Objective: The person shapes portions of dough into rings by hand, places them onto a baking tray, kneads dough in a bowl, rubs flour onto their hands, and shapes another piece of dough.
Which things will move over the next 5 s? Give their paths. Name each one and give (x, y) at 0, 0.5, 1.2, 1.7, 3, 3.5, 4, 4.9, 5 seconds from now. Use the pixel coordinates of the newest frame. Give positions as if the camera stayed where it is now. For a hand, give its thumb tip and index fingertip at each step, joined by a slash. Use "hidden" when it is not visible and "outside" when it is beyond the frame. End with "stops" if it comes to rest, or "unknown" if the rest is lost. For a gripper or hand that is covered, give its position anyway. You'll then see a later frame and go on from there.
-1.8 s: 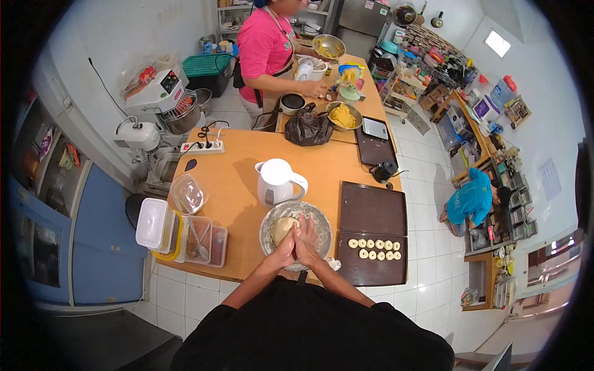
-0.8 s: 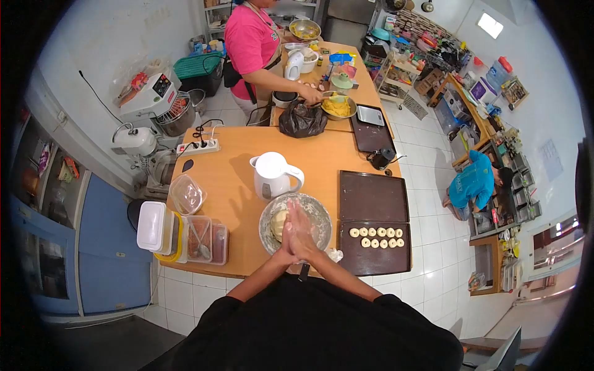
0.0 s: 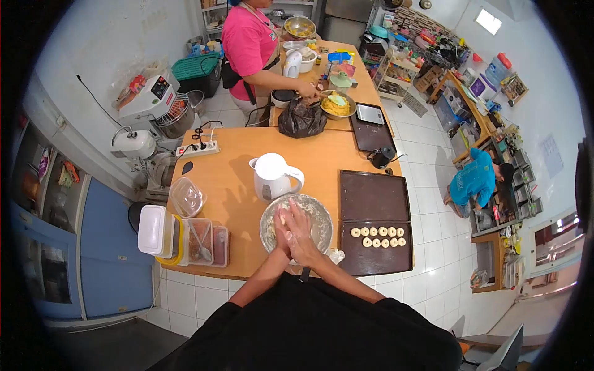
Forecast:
small piece of dough: (283, 219) (299, 227) (288, 218) (283, 218) (295, 216) (291, 220) (292, 220) (303, 232) (295, 221)
left hand: (275, 209)/(290, 197) (277, 210)/(296, 200) (272, 209)/(292, 200) (276, 209)/(296, 201) (277, 209)/(299, 202) (280, 211)/(303, 202) (294, 235)/(298, 209) (276, 211)/(297, 200) (284, 213)/(305, 202)
right hand: (287, 227)/(286, 203) (301, 213)/(297, 200) (291, 221)/(293, 203) (292, 216)/(298, 200) (291, 224)/(298, 202) (291, 220)/(299, 200) (297, 218)/(303, 196) (302, 211)/(313, 196) (300, 213)/(307, 195)

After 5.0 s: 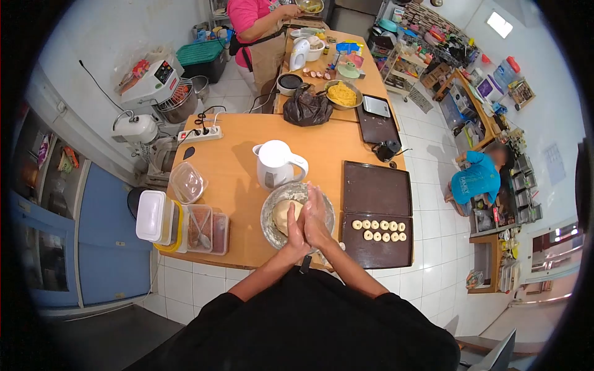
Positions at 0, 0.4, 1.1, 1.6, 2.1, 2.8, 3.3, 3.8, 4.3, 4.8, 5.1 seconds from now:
small piece of dough: (298, 211) (292, 209) (291, 209) (306, 215) hidden hidden (310, 223) (302, 224) (304, 222) (311, 221) (303, 222)
left hand: (287, 201)/(309, 192) (280, 198)/(308, 188) (283, 200)/(306, 191) (303, 208)/(306, 185) (304, 203)/(311, 183) (294, 200)/(296, 179) (297, 206)/(303, 186) (294, 209)/(289, 172) (277, 206)/(284, 171) (287, 207)/(299, 178) (273, 200)/(288, 176)
right hand: (303, 202)/(311, 184) (294, 213)/(300, 190) (295, 214)/(294, 189) (323, 203)/(315, 190) (330, 194)/(322, 178) (317, 202)/(306, 190) (324, 194)/(311, 184) (321, 198)/(316, 179) (324, 197)/(324, 176) (328, 187)/(331, 168) (322, 193)/(319, 176)

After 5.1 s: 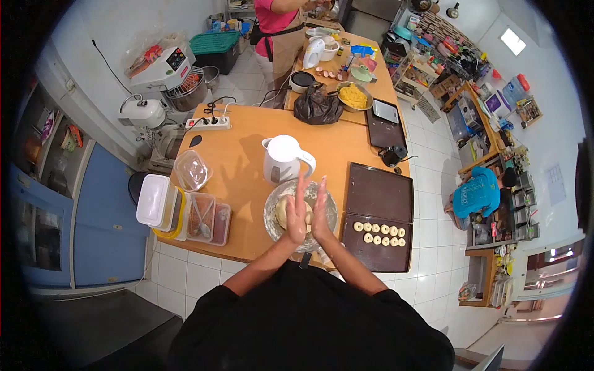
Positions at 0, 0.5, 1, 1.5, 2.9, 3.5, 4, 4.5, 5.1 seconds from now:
left hand: (282, 193)/(298, 171) (297, 201)/(312, 180) (284, 186)/(301, 168) (280, 187)/(295, 166) (295, 196)/(307, 179) (280, 182)/(302, 175) (290, 189)/(321, 183) (288, 195)/(307, 168) (297, 193)/(315, 167)
right hand: (330, 191)/(327, 174) (338, 181)/(330, 167) (322, 183)/(312, 170) (320, 192)/(312, 180) (327, 187)/(316, 175) (300, 201)/(302, 182) (304, 195)/(320, 171) (294, 208)/(313, 174) (333, 179)/(332, 164)

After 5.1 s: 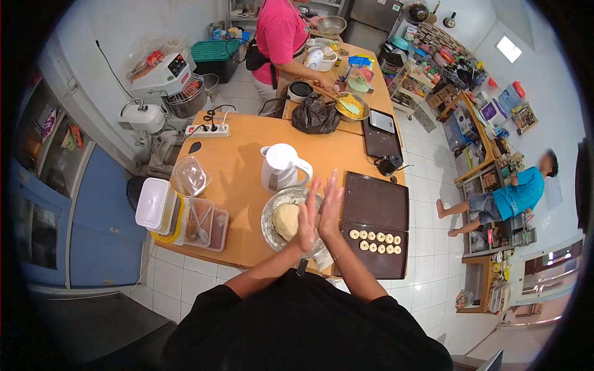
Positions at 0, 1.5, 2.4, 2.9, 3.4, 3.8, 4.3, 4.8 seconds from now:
left hand: (295, 198)/(313, 174) (282, 192)/(307, 178) (261, 179)/(299, 167) (265, 181)/(302, 170) stops
right hand: (330, 186)/(329, 172) (304, 198)/(309, 171) (293, 236)/(299, 206) (284, 240)/(290, 215) (285, 243)/(291, 215) (287, 240)/(295, 210) (294, 234)/(296, 207) (303, 225)/(295, 207)

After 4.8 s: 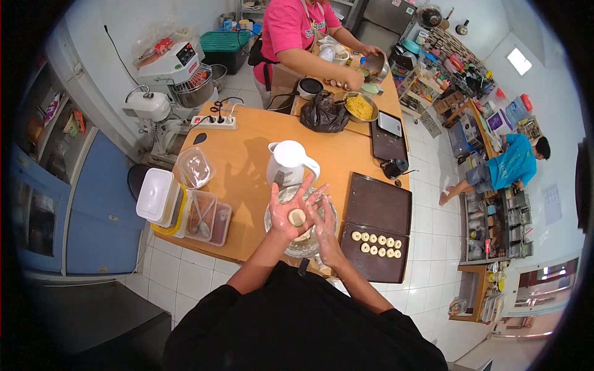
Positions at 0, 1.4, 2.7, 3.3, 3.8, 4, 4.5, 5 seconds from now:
right hand: (311, 227)/(303, 208) (292, 239)/(299, 213) (288, 241)/(290, 218) (293, 243)/(296, 220) (290, 242)/(298, 216) (290, 240)/(300, 214) (292, 237)/(304, 210) (295, 241)/(298, 217)

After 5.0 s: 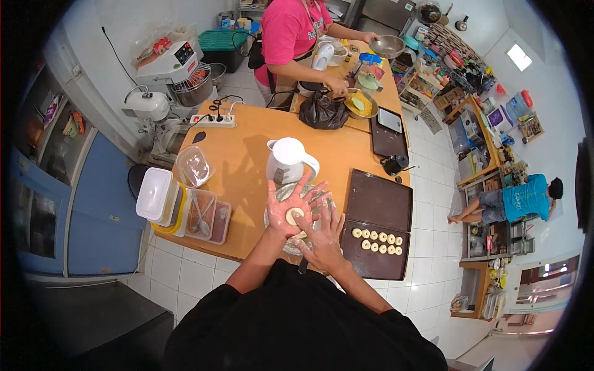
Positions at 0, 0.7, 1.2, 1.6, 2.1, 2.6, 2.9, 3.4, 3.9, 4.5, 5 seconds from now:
right hand: (294, 238)/(297, 214) (296, 233)/(300, 207) (297, 232)/(303, 204) (294, 233)/(304, 204) (290, 233)/(307, 206) (290, 242)/(289, 219) (297, 247)/(292, 226) (308, 242)/(304, 220) (294, 244)/(292, 222) (300, 233)/(306, 206) (314, 231)/(307, 209)

